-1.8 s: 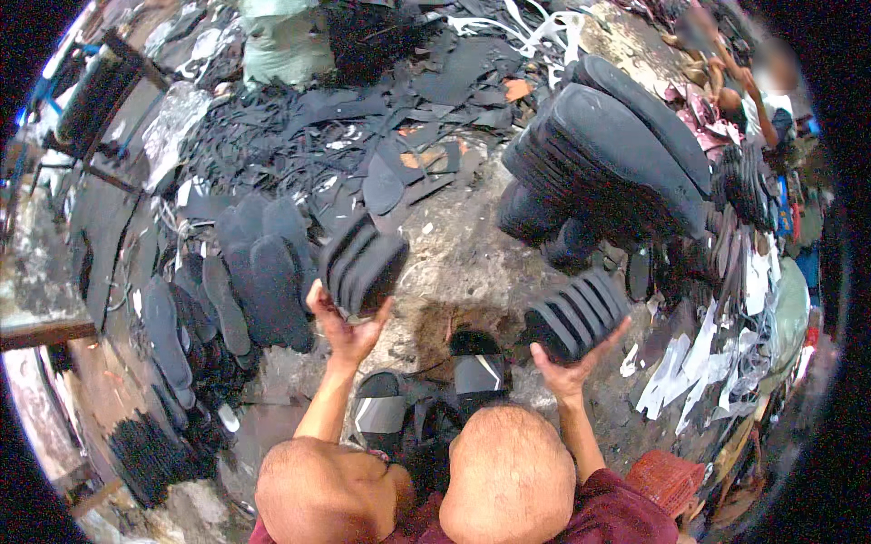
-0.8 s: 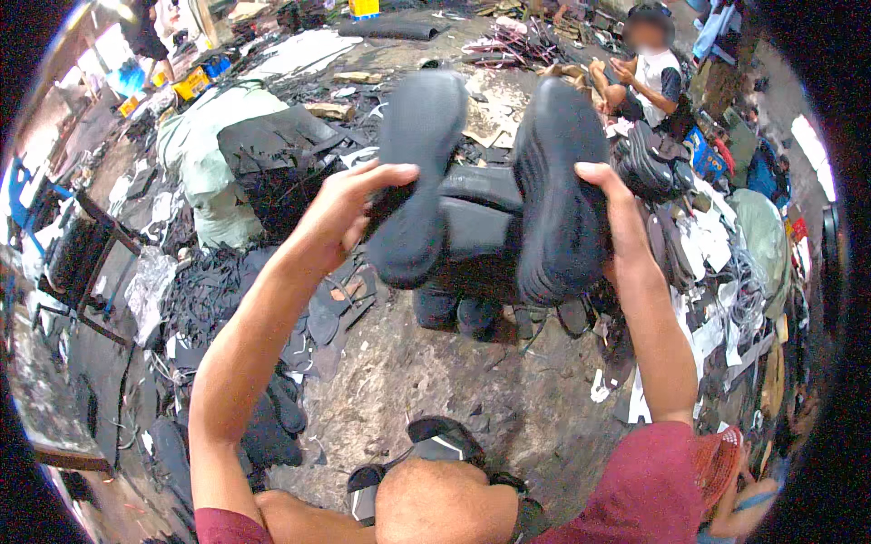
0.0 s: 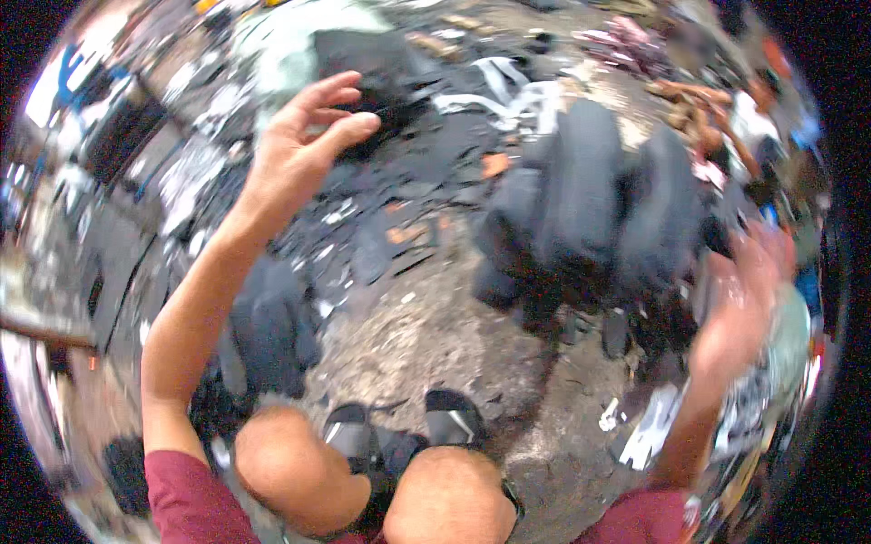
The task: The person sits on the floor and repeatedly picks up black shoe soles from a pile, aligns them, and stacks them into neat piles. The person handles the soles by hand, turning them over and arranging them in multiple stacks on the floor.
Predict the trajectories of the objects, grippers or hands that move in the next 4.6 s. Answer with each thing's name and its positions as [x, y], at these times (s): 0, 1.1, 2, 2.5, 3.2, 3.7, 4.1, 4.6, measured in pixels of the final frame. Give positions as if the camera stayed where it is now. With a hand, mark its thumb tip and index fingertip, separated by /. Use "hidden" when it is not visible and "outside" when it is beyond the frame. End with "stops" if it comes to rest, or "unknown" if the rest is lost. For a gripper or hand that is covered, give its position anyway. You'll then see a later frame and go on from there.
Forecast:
bunch of black shoe soles: hidden [248, 345] [296, 294] [277, 357] [263, 345] [247, 360] [280, 342] [243, 345]
bunch of black shoe soles: hidden [343, 294] [386, 276] [386, 276] [372, 270] [362, 287] [362, 287] [354, 263]
left hand: [390, 125]/[374, 92] [273, 352]/[239, 350] [327, 319]/[280, 295] [311, 378]/[264, 367] [260, 348]/[266, 343] [244, 357]/[237, 355] [278, 353]/[281, 343] [250, 356]/[247, 347]
right hand: [718, 267]/[727, 236] [337, 299]/[351, 292] [355, 298]/[377, 276] [316, 314]/[315, 280] [360, 310]/[370, 276] [283, 334]/[273, 292] [294, 361]/[300, 306] [331, 283]/[352, 235]

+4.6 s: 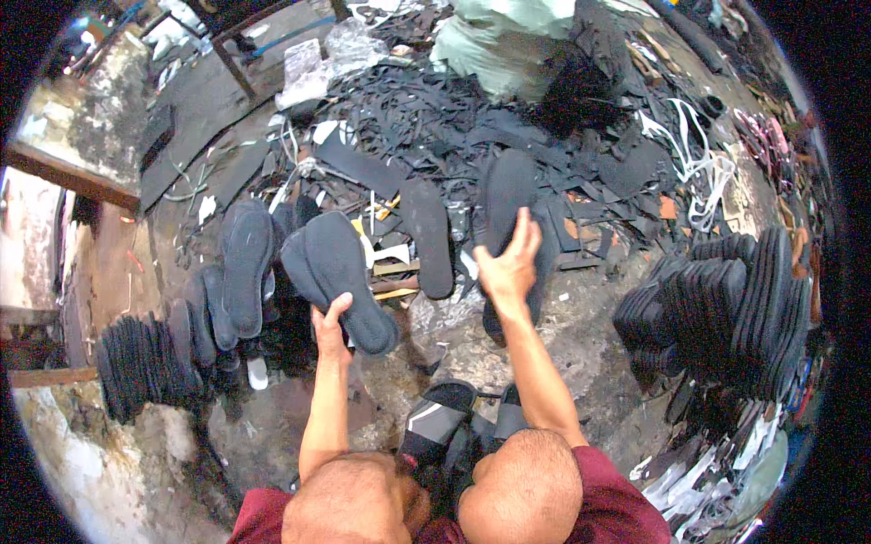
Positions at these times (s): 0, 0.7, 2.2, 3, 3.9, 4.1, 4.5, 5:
bunch of black shoe soles: [338, 279] [373, 285] [405, 267] [411, 276] [409, 260] [414, 265] [413, 262] [461, 272]
bunch of black shoe soles: [514, 238] [512, 258] [513, 259] [502, 263] [485, 231] [483, 239] [575, 280] [605, 285]
left hand: [346, 297]/[338, 281] [359, 295]/[371, 285] [419, 294]/[376, 266] [424, 309]/[380, 263] [421, 307]/[387, 258] [422, 307]/[391, 258] [424, 304]/[386, 257] [481, 311]/[418, 263]
right hand: [481, 249]/[526, 209] [396, 332]/[413, 281] [484, 310]/[521, 289] [466, 272]/[517, 240] [462, 247]/[534, 240] [456, 254]/[519, 226] [561, 311]/[606, 266] [581, 310]/[621, 289]

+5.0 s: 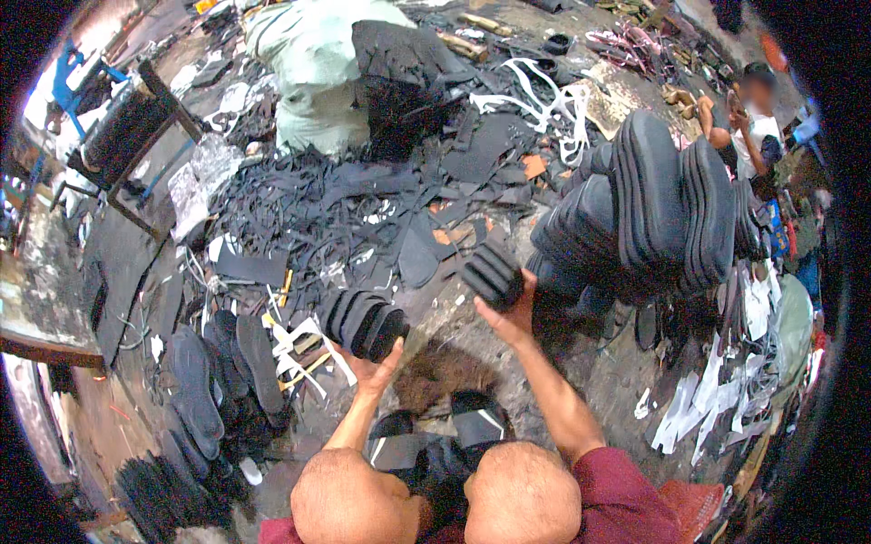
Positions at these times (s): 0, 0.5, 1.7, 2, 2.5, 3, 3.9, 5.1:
bunch of black shoe soles: [363, 324] [349, 281] [691, 146] hidden hidden hidden hidden hidden
bunch of black shoe soles: [493, 275] [564, 382] [736, 179] [736, 179] [736, 179] [736, 179] [736, 179] hidden
dark grey shoe sole: hidden hidden hidden [280, 370] [265, 349] [323, 333] [686, 92] hidden
black shoe sole: hidden hidden hidden hidden hidden [258, 372] [284, 375] [375, 340]
left hand: [394, 348]/[323, 332] [360, 324]/[320, 274] [635, 60]/[616, 84] [258, 151]/[240, 134] [288, 377]/[247, 363] [276, 365]/[298, 354] [283, 355]/[305, 338] [201, 399]/[182, 392]
right hand: [478, 308]/[510, 270] [563, 417]/[606, 381] [755, 261]/[768, 228] [569, 368]/[557, 336] [337, 351]/[330, 336] [324, 326]/[320, 327] [668, 155]/[709, 123] [392, 338]/[399, 312]

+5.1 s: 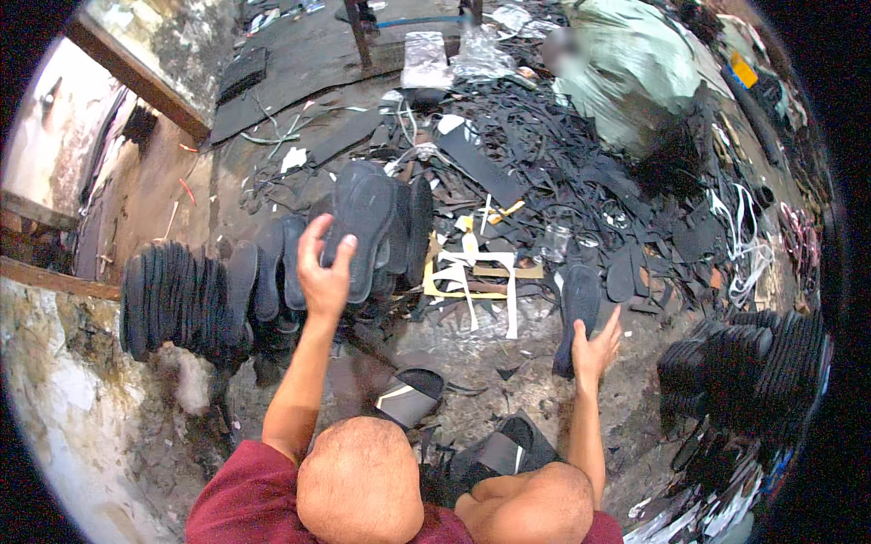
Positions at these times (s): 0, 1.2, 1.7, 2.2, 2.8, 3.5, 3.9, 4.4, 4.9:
black shoe sole: [577, 313] [640, 420] [647, 511] stops
bunch of black shoe soles: [361, 228] [465, 316] [659, 427] [636, 455] [615, 421] [635, 457] [646, 469] [639, 474] [639, 474]
left hand: [350, 239]/[325, 216] [465, 324]/[438, 272] [626, 453]/[635, 393] [598, 470]/[610, 435] [598, 433]/[605, 404] [622, 436]/[613, 451] [634, 434]/[630, 422] [607, 467]/[614, 444] [405, 241]/[392, 227]
right hand: [576, 319]/[593, 302] [597, 426]/[621, 425] [595, 460]/[636, 457] [594, 486]/[628, 491] [617, 480]/[643, 495] [595, 468]/[625, 478] [615, 472]/[640, 482] [617, 487]/[627, 490] [489, 289]/[493, 276]

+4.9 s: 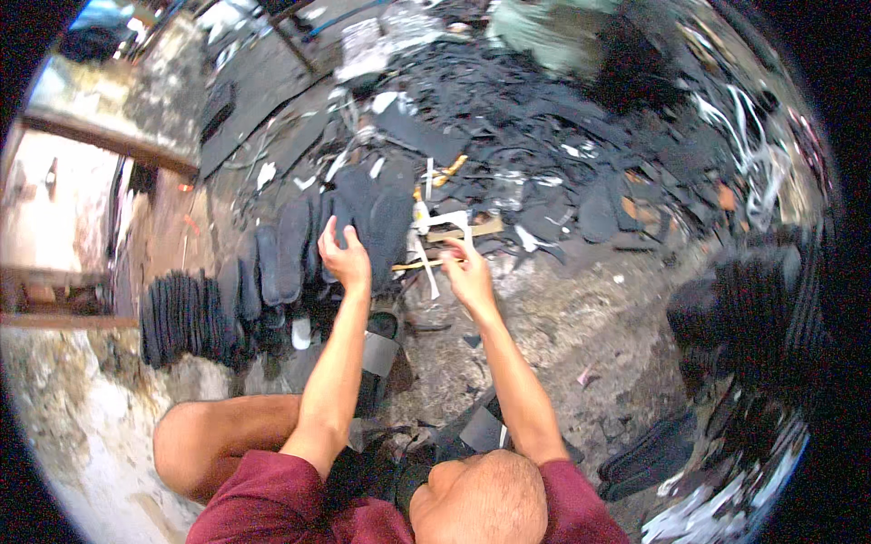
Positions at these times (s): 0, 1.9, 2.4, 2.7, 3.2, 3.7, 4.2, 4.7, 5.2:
stack of black shoe soles: hidden [559, 283] [615, 351] [669, 447] [663, 458] stops
small stack of black shoe soles: hidden [610, 331] [610, 331] [575, 357] [613, 340] [616, 348] [613, 337] [625, 388] [646, 371]
bunch of black shoe soles: hidden hidden [625, 347] [625, 347] [625, 347] [582, 301] [572, 307] [591, 294] [675, 380]
dark grey shoe soles: hidden [620, 262] [620, 262] [620, 262] [620, 262] [620, 262] [620, 262] [620, 262] [611, 247]
left hand: [351, 226]/[337, 217] [522, 298]/[516, 256] [585, 371]/[583, 291] [603, 366]/[615, 351] [606, 351]/[614, 323] [553, 293]/[525, 248] [534, 310]/[515, 252] [530, 275]/[534, 266] [599, 312]/[592, 254]
right hand: [442, 256]/[450, 241] [539, 320]/[570, 298] [567, 386]/[622, 367] [639, 448]/[675, 454] [648, 490]/[663, 491] [650, 422]/[663, 422] [563, 337]/[602, 343] [517, 314]/[570, 286] [606, 372]/[649, 368]

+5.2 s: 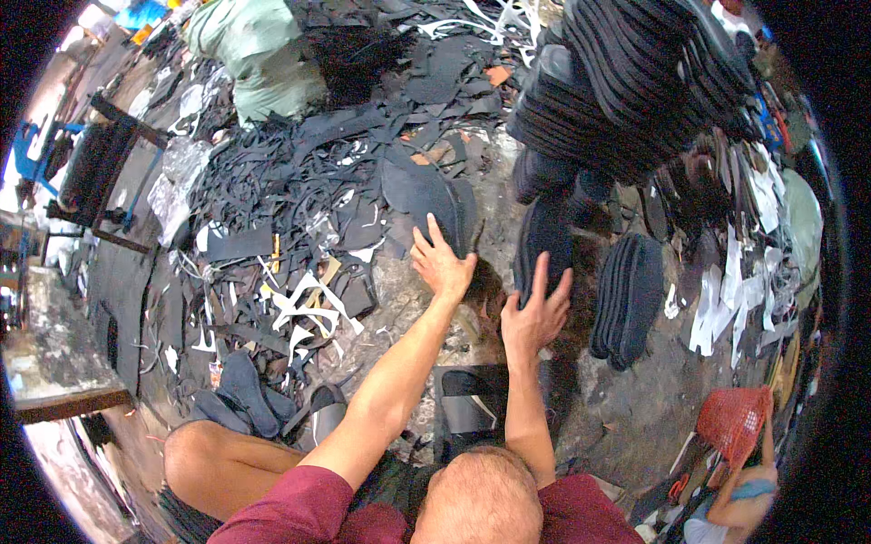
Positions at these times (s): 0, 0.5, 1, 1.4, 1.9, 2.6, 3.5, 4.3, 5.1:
stack of black shoe soles: [631, 299] [631, 299] [631, 299] [643, 371] [653, 380] [648, 322] [663, 312] [656, 317] [666, 277]
small stack of black shoe soles: [542, 258] [525, 274] [588, 293] [624, 280] [621, 292] [618, 293] [632, 293] [630, 292] [637, 255]
dark grey shoe soles: [429, 201] [432, 243] hidden hidden hidden hidden hidden hidden hidden
left hand: [472, 253]/[425, 219] [452, 290]/[427, 260] [508, 314]/[516, 301] [631, 298]/[587, 254] [626, 304]/[589, 264] [624, 313]/[583, 282] [632, 292]/[606, 270] [632, 300]/[599, 264] [554, 281]/[520, 237]
right hand: [512, 290]/[543, 254] [528, 290]/[560, 270] [554, 339]/[630, 313] [637, 380]/[681, 388] [634, 402]/[678, 406] [653, 334]/[642, 328] [646, 329]/[684, 311] [664, 323]/[687, 324] [682, 303]/[695, 307]

